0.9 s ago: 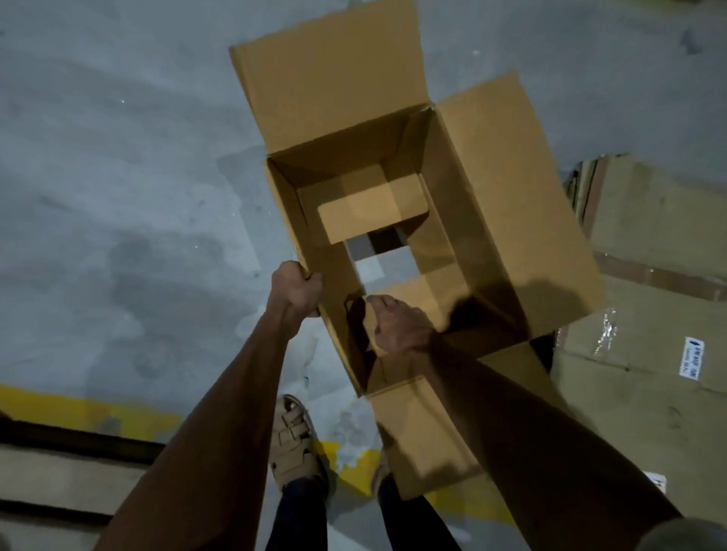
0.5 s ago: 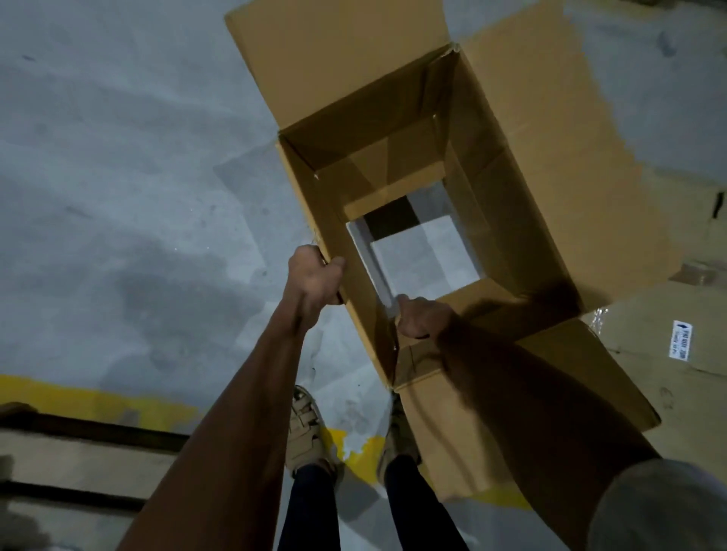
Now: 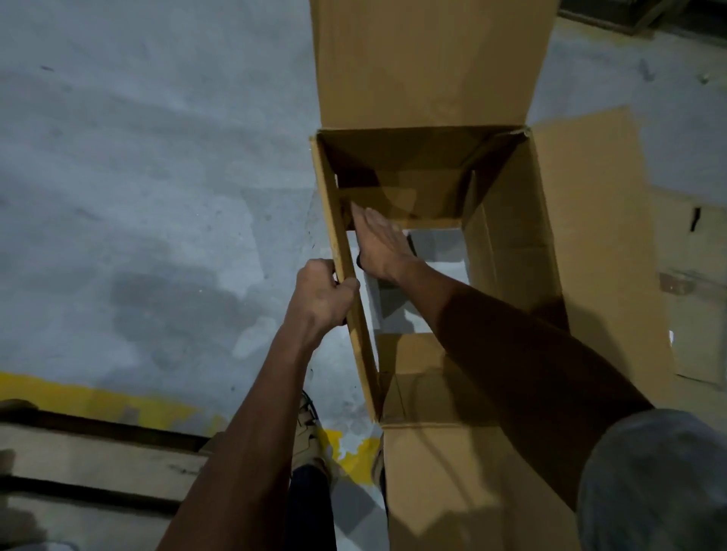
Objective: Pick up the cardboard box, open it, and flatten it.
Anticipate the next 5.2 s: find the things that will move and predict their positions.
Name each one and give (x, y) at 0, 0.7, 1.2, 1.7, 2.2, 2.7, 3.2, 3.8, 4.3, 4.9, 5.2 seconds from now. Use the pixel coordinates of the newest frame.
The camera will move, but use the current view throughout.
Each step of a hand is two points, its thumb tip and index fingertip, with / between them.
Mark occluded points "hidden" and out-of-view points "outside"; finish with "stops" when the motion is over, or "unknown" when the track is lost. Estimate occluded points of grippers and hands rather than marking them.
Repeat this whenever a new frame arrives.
brown cardboard box: (454, 267) (392, 331) (420, 314) (419, 316) (407, 293) (379, 273) (362, 291) (371, 306) (371, 276) (464, 242) (660, 233)
left hand: (350, 274)/(353, 279) (358, 258)/(354, 264) (359, 262)/(359, 261) (362, 280)/(356, 280) (351, 248)/(292, 239) (349, 226)/(343, 249) (328, 179)/(319, 208) (329, 218)/(319, 211) (337, 203)/(324, 198) (450, 160)/(429, 164) (688, 122)/(645, 127)
right hand: (362, 254)/(354, 197) (392, 309)/(391, 290) (384, 291)/(406, 232) (426, 254)/(423, 210) (426, 190)/(429, 168) (376, 173)/(380, 162) (342, 225)/(327, 233) (416, 274)/(424, 275) (361, 388)/(400, 293) (515, 315)/(516, 281) (690, 338)/(705, 297)

